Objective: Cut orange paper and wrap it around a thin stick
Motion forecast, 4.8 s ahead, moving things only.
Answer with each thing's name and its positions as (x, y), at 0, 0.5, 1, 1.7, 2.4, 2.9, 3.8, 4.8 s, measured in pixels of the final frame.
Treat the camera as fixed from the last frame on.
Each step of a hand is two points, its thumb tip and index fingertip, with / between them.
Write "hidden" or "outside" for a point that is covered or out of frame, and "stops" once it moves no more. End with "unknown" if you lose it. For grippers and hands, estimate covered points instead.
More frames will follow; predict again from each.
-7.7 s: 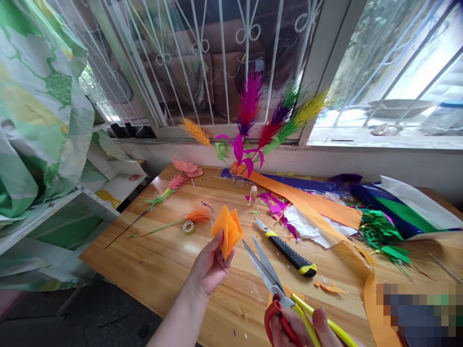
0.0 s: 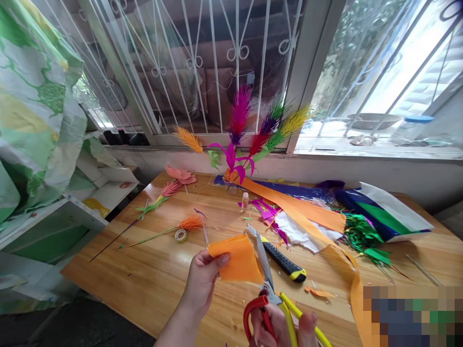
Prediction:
red and yellow scissors: hidden hidden hidden (295, 242) (282, 256) (282, 256) (287, 244) (256, 255)
folded orange paper: (237, 258) (235, 259) (215, 254) (211, 269) (214, 305) (229, 284) (231, 255) (229, 212)
left hand: (227, 257)/(226, 251) (225, 257)/(225, 249) (210, 257)/(212, 254) (208, 268)/(207, 260) (210, 302)/(215, 293) (221, 289)/(224, 280) (227, 256)/(230, 252) (222, 210)/(223, 208)

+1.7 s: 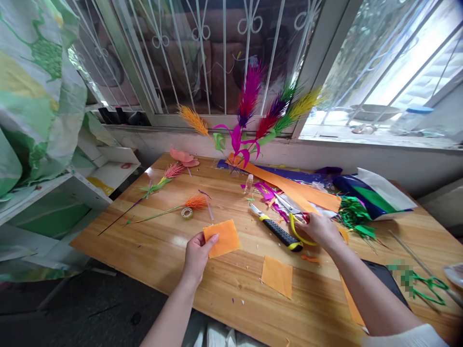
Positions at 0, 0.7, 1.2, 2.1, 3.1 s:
red and yellow scissors: (297, 218) (290, 225) (290, 225) (291, 217) (268, 222)
folded orange paper: (222, 238) (226, 267) (238, 250) (239, 228) (239, 189)
left hand: (219, 236)/(218, 231) (223, 264)/(225, 258) (232, 255)/(232, 248) (236, 227)/(237, 225) (233, 186)/(232, 185)
right hand: (297, 221)/(306, 224) (229, 262)/(232, 245) (246, 250)/(253, 247) (287, 222)/(295, 218) (268, 237)/(264, 234)

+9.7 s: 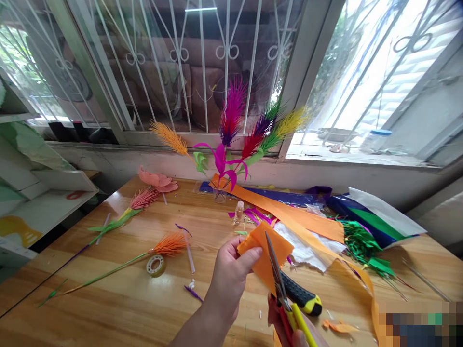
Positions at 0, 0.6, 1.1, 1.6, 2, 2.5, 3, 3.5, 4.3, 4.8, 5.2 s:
red and yellow scissors: hidden hidden (280, 328) outside outside outside outside (315, 279) (311, 268) stops
folded orange paper: (265, 253) (272, 261) (263, 281) (263, 309) (260, 313) (237, 299) (219, 291) (218, 283) (218, 257) (225, 263) (218, 260)
orange paper square: (278, 338) (278, 338) (278, 338) (278, 338) (278, 338) (278, 338) (278, 338) (278, 338) (278, 338) (265, 298) (244, 269)
left hand: (261, 248)/(260, 246) (270, 255)/(268, 255) (257, 278)/(258, 274) (256, 299)/(254, 301) (252, 304)/(250, 305) (236, 290)/(233, 294) (221, 283)/(217, 285) (217, 278)/(216, 279) (220, 259)/(219, 259) (225, 269)/(224, 270) (215, 261)/(215, 257)

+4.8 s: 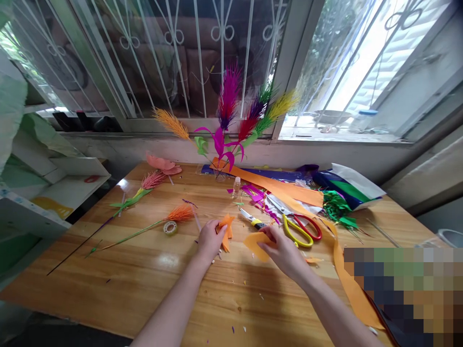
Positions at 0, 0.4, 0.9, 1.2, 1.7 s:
folded orange paper: (226, 225) (221, 222) stops
orange paper square: (257, 245) (241, 227) (231, 222) (236, 225) (236, 225)
orange paper triangles: (226, 244) (226, 244) (225, 220) (236, 243) (240, 241)
left hand: (227, 226)/(226, 228) (218, 221)/(218, 220) (214, 222)/(217, 227) (214, 225)/(213, 220) (231, 244)/(233, 240)
right hand: (262, 243)/(260, 235) (242, 229)/(237, 223) (231, 235)/(226, 234) (260, 255)/(246, 251) (251, 255)/(250, 254)

